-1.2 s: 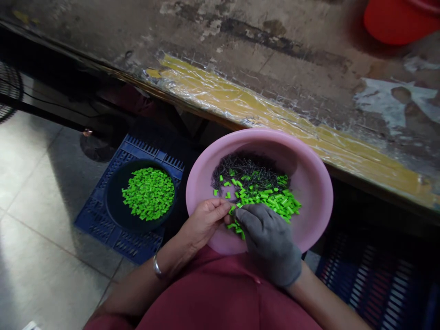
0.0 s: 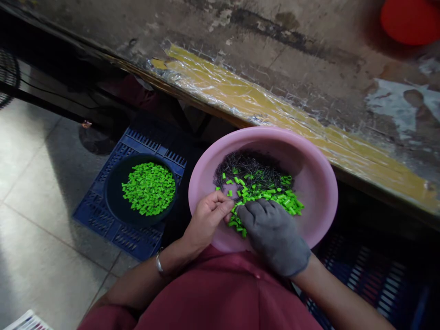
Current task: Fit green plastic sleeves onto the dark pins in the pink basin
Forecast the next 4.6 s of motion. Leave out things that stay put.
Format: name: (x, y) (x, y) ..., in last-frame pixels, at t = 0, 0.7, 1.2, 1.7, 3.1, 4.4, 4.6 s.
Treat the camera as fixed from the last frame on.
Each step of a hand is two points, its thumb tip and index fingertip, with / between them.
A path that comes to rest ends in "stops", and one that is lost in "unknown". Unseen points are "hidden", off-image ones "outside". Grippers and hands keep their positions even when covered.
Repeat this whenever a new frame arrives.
left hand: (233, 201)/(231, 210) (231, 228)/(230, 236) (144, 204)/(147, 199) (221, 223)/(222, 226) (236, 208)/(240, 203) (242, 203)/(238, 206) (243, 201)/(239, 201)
right hand: (246, 213)/(240, 214) (229, 229)/(241, 239) (234, 205)/(229, 205) (223, 200)/(223, 199) (250, 212)/(246, 211) (249, 207)/(242, 209) (248, 202)/(242, 205)

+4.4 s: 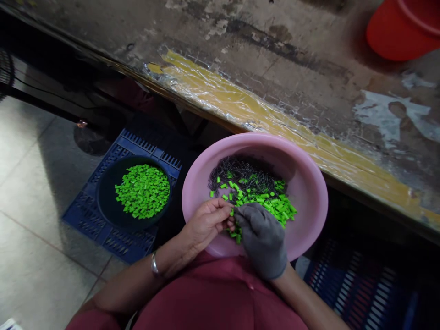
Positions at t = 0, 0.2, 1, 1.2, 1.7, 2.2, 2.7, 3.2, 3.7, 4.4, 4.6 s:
small bunch of green plastic sleeves: (232, 212) (234, 208) (230, 211) (231, 224) (207, 241) hidden hidden hidden hidden hidden hidden
left hand: (233, 208)/(230, 211) (235, 206)/(231, 205) (230, 206)/(227, 209) (230, 221)/(228, 223) (203, 236)/(201, 241) (153, 214)/(162, 206) (218, 204)/(220, 206) (255, 235)/(257, 233) (242, 238)/(243, 239) (233, 217)/(231, 214) (232, 225)/(231, 213)
right hand: (240, 211)/(234, 213) (240, 207)/(234, 210) (234, 213)/(234, 224) (231, 222)/(241, 239) (211, 234)/(226, 244) (217, 196)/(215, 198) (229, 208)/(226, 208) (271, 202)/(262, 196) (263, 205)/(256, 202) (246, 220)/(243, 221) (249, 219)/(243, 220)

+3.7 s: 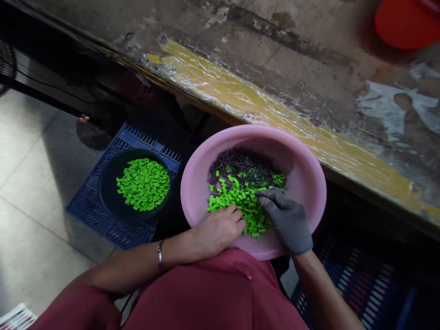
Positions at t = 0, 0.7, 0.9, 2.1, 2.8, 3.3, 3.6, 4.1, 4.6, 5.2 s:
small bunch of green plastic sleeves: hidden (230, 210) (228, 211) (230, 208) (233, 211) (229, 208) (230, 210) (229, 225) hidden hidden
left hand: (239, 229)/(240, 231) (230, 208)/(229, 206) (229, 215)/(229, 205) (230, 208)/(229, 208) (231, 208)/(232, 212) (229, 207)/(224, 211) (230, 207)/(226, 211) (227, 225)/(229, 231) (133, 191)/(124, 186) (220, 220)/(223, 219)
right hand: (261, 197)/(254, 195) (243, 210)/(240, 212) (246, 209)/(240, 210) (245, 210)/(236, 210) (236, 204)/(237, 213) (237, 208)/(231, 207) (237, 210)/(235, 214) (227, 224)/(232, 225) (217, 189)/(216, 192) (214, 190)/(216, 192)

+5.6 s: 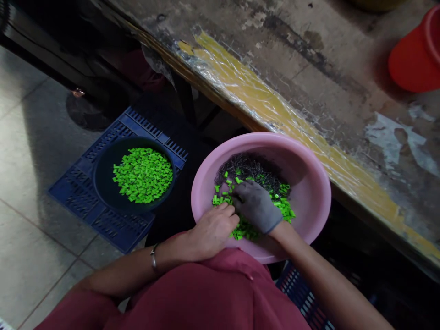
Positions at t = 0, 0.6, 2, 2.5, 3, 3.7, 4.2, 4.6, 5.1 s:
left hand: (236, 228)/(236, 229) (245, 223)/(244, 217) (242, 212)/(237, 213) (244, 210)/(242, 212) (240, 209)/(235, 210) (237, 229)/(244, 234) (203, 217)/(207, 217) (188, 205)/(191, 203) (222, 215)/(226, 216)
right hand: (233, 195)/(231, 196) (255, 219)/(253, 220) (250, 217)/(241, 220) (249, 212)/(248, 222) (246, 219)/(239, 218) (242, 228)/(247, 241) (224, 218)/(229, 223) (238, 188)/(236, 189) (233, 189)/(232, 190)

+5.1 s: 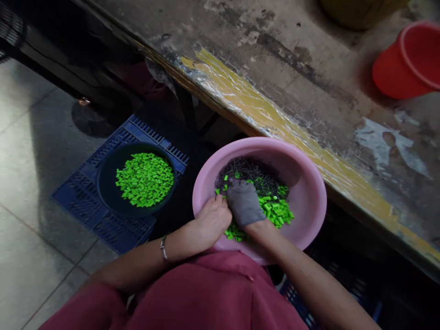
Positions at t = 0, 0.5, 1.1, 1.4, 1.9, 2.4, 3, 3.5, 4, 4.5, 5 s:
small bunch of green plastic sleeves: hidden hidden hidden (230, 212) (236, 213) (234, 203) (238, 206) stops
small bunch of dark pins: hidden hidden hidden (245, 202) (247, 210) (250, 210) (246, 211) stops
right hand: (232, 192)/(231, 193) (230, 192)/(231, 194) (232, 197)/(231, 200) (247, 205)/(243, 204) (251, 212)/(248, 214) (252, 212)/(249, 213) (248, 212)/(245, 214) (248, 214)/(243, 217) (248, 215)/(244, 216) (255, 217)/(251, 215) (253, 217)/(250, 215)

